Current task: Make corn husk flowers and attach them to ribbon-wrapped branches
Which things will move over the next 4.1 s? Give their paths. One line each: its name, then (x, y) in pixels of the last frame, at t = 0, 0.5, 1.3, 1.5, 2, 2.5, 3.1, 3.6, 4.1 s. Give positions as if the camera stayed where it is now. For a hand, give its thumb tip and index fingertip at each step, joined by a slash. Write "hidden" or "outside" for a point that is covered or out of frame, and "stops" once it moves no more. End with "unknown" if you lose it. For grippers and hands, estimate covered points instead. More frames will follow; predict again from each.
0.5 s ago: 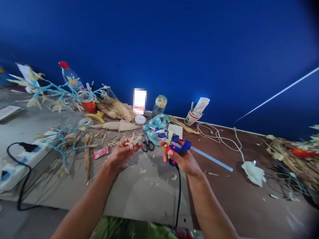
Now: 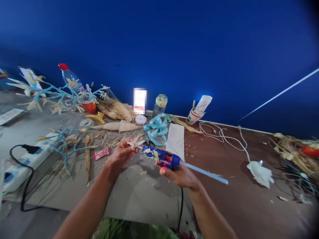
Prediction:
right hand: (158, 169)/(157, 162) (156, 170)/(158, 164) (155, 169)/(160, 166) (154, 168)/(159, 165) (154, 166)/(159, 166) (152, 168)/(160, 168) stops

